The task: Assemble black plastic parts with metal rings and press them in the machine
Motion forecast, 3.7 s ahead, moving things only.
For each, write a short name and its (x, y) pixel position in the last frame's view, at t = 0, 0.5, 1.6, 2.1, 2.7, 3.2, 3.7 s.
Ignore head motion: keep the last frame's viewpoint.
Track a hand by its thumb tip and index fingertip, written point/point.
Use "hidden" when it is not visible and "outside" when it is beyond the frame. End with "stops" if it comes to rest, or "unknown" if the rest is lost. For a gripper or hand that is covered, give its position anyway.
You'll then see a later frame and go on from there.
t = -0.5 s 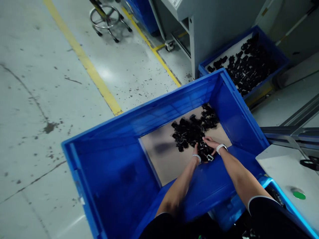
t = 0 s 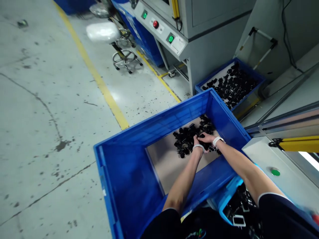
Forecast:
small handful of black plastic parts: (202, 139) (294, 225) (292, 234) hidden hidden hidden hidden
black plastic part with metal ring: hidden hidden hidden hidden outside (298, 193) (310, 202)
right hand: (198, 139)/(201, 137) (288, 235)/(303, 216) outside/(296, 232) outside outside outside outside

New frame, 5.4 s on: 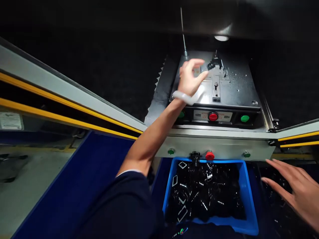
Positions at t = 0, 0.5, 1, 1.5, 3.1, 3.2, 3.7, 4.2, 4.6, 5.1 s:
black plastic part with metal ring: (214, 63) (214, 63) (214, 63) (214, 63) (214, 63) (214, 63) (214, 57) hidden hidden hidden
black plastic part with metal ring: (195, 157) (195, 157) (197, 156) (197, 156) (203, 145) (203, 145) (200, 66) (213, 64) stops
left hand: (202, 82)/(201, 78) (174, 150)/(172, 142) (203, 168)/(200, 161) (191, 158)/(195, 154) (205, 148)/(207, 142) (206, 146)/(206, 141) (198, 59)/(196, 62) (204, 82)/(203, 76) (174, 152)/(174, 144) (203, 167)/(213, 166)
right hand: (265, 179)/(266, 158) (249, 154)/(251, 153) (233, 171)/(234, 171) (234, 176)/(230, 169) (209, 148)/(210, 147) (210, 144)/(210, 144) (212, 48)/(222, 55) unknown

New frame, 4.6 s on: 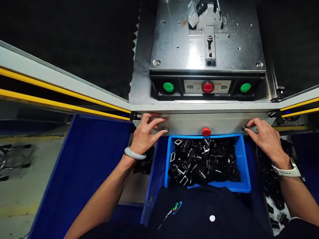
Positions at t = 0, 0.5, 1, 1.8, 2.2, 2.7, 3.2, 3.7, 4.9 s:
black plastic part with metal ring: (203, 6) (203, 6) (203, 6) (203, 6) (203, 6) outside hidden hidden hidden
black plastic part with metal ring: hidden hidden (197, 140) (203, 138) (202, 130) (184, 11) (204, 8) (204, 8) hidden
left hand: (168, 129)/(167, 121) (199, 142)/(209, 141) (191, 143)/(194, 145) (200, 143)/(200, 132) (204, 136)/(200, 123) outside/(178, 9) (193, 26)/(187, 10) (165, 126)/(163, 119) (194, 136)/(197, 134)
right hand: (247, 126)/(248, 126) (231, 146)/(227, 145) (231, 146)/(226, 145) (208, 141)/(210, 142) (205, 132)/(208, 134) outside (261, 143)/(261, 125) (248, 126)/(250, 125) (228, 146)/(229, 148)

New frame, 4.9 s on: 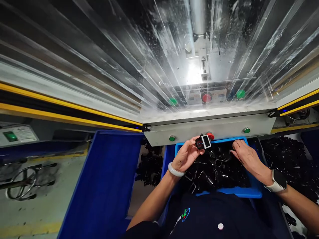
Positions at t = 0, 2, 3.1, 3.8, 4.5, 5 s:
black plastic part with metal ring: (203, 142) (194, 27) stops
black plastic part with metal ring: hidden hidden hidden (217, 142) (213, 119) (183, 42)
left hand: (198, 141)/(201, 139) (190, 54)/(186, 46) (233, 155)/(225, 158) (214, 142)/(216, 139) (211, 119)/(215, 112) (180, 36)/(180, 39)
right hand: (233, 149)/(234, 151) (264, 144)/(264, 126) (238, 149)/(237, 151) (237, 146)/(236, 145) (218, 121)/(217, 122) (184, 17)/(206, 17)

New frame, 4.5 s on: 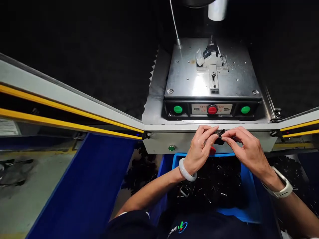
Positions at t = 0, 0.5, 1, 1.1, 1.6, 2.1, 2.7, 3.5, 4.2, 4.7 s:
black plastic part with metal ring: (219, 136) (197, 60) (211, 52) (211, 52) (211, 52) (211, 52) (211, 52) (211, 52) (210, 44) hidden
black plastic part with metal ring: hidden hidden hidden hidden hidden hidden (219, 166) (217, 155) (195, 51) (210, 52)
left hand: (217, 136)/(221, 129) (195, 54)/(194, 56) unknown
right hand: (224, 138)/(223, 139) (201, 39)/(220, 40) (268, 164)/(268, 148) (257, 158)/(257, 150) (250, 144)/(251, 144) (240, 174)/(237, 178) (233, 174)/(231, 171) (223, 159)/(224, 158) (205, 39)/(217, 37) (262, 166)/(261, 149)

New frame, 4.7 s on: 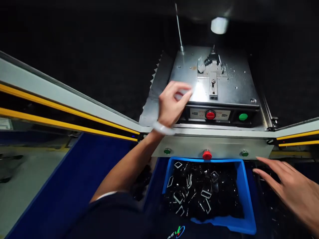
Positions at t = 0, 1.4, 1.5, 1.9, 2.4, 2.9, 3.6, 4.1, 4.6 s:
black plastic part with metal ring: hidden (203, 172) (203, 171) (207, 167) (209, 154) (190, 77) (209, 60) stops
left hand: (193, 92)/(193, 89) (194, 176)/(194, 167) (194, 176)/(193, 167) (199, 172)/(196, 163) (210, 159)/(211, 150) (193, 71)/(188, 72) (180, 114)/(182, 113) (168, 148)/(169, 140) (184, 180)/(196, 176)
right hand: (258, 174)/(257, 156) (220, 176)/(220, 176) (221, 177)/(220, 176) (232, 173)/(232, 165) (216, 156)/(215, 154) (204, 56)/(220, 45) (254, 167)/(253, 155) (245, 152)/(248, 152) (213, 175)/(217, 175)

